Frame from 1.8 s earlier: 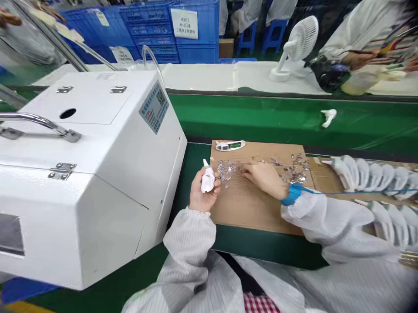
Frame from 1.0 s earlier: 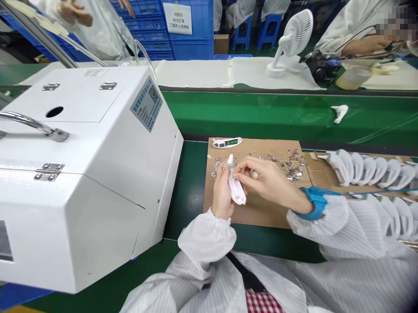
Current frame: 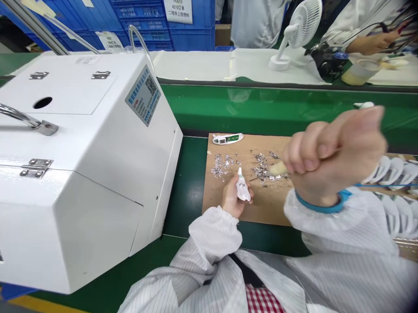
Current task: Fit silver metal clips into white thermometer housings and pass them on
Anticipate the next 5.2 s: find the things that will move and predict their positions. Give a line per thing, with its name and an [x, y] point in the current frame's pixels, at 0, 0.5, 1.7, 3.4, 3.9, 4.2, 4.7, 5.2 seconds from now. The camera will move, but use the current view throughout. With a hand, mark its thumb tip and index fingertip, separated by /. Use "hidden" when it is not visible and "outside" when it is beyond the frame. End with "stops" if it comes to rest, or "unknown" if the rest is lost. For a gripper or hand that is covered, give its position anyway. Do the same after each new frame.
white thermometer housing: [242, 187] [245, 189] [244, 190] [363, 196] hidden hidden hidden hidden
white thermometer housing: hidden hidden [187, 114] [216, 114] [216, 100] [194, 95] [222, 160] [239, 168]
cream-handled metal pick tool: [278, 169] [259, 170] [263, 174] hidden hidden hidden hidden [267, 166]
left hand: [238, 172]/[243, 178] [241, 170]/[245, 178] [241, 174]/[242, 179] [218, 109]/[205, 99] [218, 103]/[216, 99] [187, 76]/[198, 78] [216, 148]/[222, 152] [236, 148]/[233, 143]
right hand: [354, 108]/[322, 157] [290, 124]/[283, 160] [297, 129]/[284, 160] [353, 203]/[361, 197] [299, 149]/[292, 149] [256, 149]/[254, 150] [250, 148]/[248, 150] [247, 166]/[243, 167]

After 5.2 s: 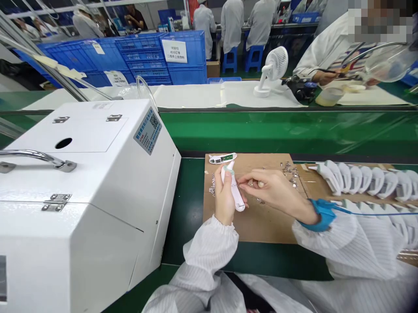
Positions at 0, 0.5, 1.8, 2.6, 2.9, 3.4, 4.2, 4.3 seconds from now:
white thermometer housing: [234, 189] [249, 185] [232, 192] [214, 201] [224, 203] [227, 205] [234, 206] [234, 207]
cream-handled metal pick tool: [261, 184] hidden hidden hidden [250, 191] [251, 190] [242, 196] [242, 197]
left hand: [231, 169]/[229, 164] [229, 168]/[225, 159] [224, 173]/[234, 174] [216, 182]/[221, 184] [226, 180]/[230, 180] [229, 180]/[237, 184] [238, 190]/[238, 192] [238, 191]/[238, 193]
right hand: [242, 185]/[239, 186] [240, 183]/[239, 185] [250, 184]/[239, 180] [241, 180]/[240, 181] [236, 192]/[231, 190] [235, 189]/[237, 190] [253, 166]/[256, 193] [255, 165]/[259, 193]

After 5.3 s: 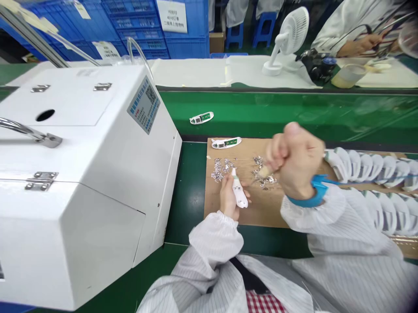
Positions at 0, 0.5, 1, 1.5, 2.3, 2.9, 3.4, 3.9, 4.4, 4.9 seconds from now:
white thermometer housing: [238, 190] [273, 106] [330, 89] stops
white thermometer housing: [202, 117] [213, 110] [217, 104] [224, 129] [230, 179] [234, 182] [242, 183] [256, 179] [253, 185] [246, 185]
cream-handled metal pick tool: [265, 171] hidden hidden hidden hidden hidden hidden [272, 177] hidden hidden
left hand: [231, 175]/[233, 172] [215, 113]/[204, 111] [224, 104]/[219, 105] [221, 119]/[217, 116] [223, 156]/[232, 161] [226, 166]/[234, 168] [231, 169]/[241, 170] [238, 159]/[246, 166] [238, 161]/[244, 166] [235, 165]/[241, 169]
right hand: [285, 125]/[284, 155] [269, 121]/[273, 126] [283, 118]/[288, 114] [245, 159]/[242, 159] [236, 167]/[232, 171] [240, 188]/[229, 186] [271, 151]/[272, 153] [251, 175]/[251, 178] [255, 182]/[252, 184] [254, 187]/[248, 189]

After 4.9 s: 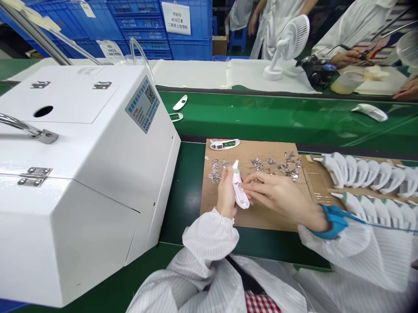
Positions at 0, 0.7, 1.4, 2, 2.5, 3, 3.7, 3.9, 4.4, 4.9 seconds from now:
white thermometer housing: [239, 187] [240, 193] [241, 195] [236, 193] [281, 140] [321, 92] stops
white thermometer housing: [175, 116] [175, 116] [175, 116] [175, 116] [211, 119] [216, 132] [228, 161] [251, 171] [251, 176] [200, 175]
cream-handled metal pick tool: hidden [256, 180] [255, 184] [284, 183] hidden hidden hidden [290, 164] hidden hidden
left hand: [232, 167]/[238, 171] [235, 180]/[240, 179] [236, 178]/[240, 179] [226, 173]/[233, 174] [208, 116]/[202, 118] unknown
right hand: [250, 189]/[244, 191] [281, 145]/[277, 175] [284, 155]/[278, 186] [285, 147]/[288, 171] unknown

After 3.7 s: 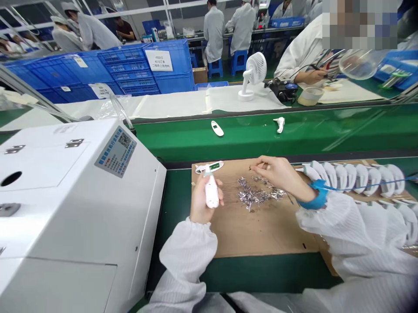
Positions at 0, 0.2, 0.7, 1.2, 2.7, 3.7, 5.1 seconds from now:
white thermometer housing: [211, 190] [229, 202] [225, 214] [183, 211] [201, 222] [209, 226] [224, 221]
cream-handled metal pick tool: hidden [266, 187] hidden hidden hidden hidden [221, 217]
left hand: [210, 175]/[211, 170] [225, 179]/[227, 173] [224, 183]/[224, 176] [183, 195]/[187, 195] [224, 200]/[210, 184] [210, 194]/[217, 184] [226, 203]/[228, 199]
right hand: [253, 168]/[254, 170] [244, 187]/[243, 189] [241, 205]/[234, 206] [230, 191]/[229, 192] [227, 201]/[228, 202] [222, 212]/[224, 215] [235, 189]/[244, 214]

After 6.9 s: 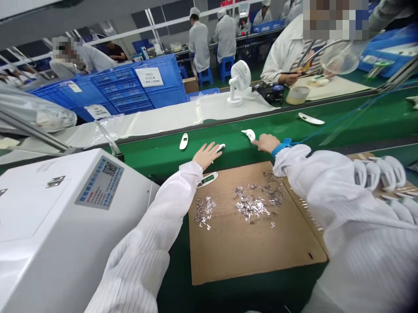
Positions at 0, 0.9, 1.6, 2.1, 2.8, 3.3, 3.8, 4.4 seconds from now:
white thermometer housing: [249, 135] [252, 149] stops
white thermometer housing: [218, 149] [200, 186] [220, 226] [218, 227] [189, 253] [205, 254] [222, 246] [226, 251]
left hand: [211, 159]/[223, 155] [199, 166]/[202, 166] [218, 203]/[220, 195] [212, 206]/[217, 200] [186, 233]/[190, 230] [199, 231]/[206, 232] [211, 218]/[217, 221] [216, 218]/[222, 223]
right hand: [254, 142]/[258, 145] [246, 189]/[246, 189] [230, 224]/[228, 226] [226, 228]/[215, 224] [233, 206]/[230, 209] [234, 214]/[234, 217] [221, 244]/[222, 244] [225, 243]/[227, 246]

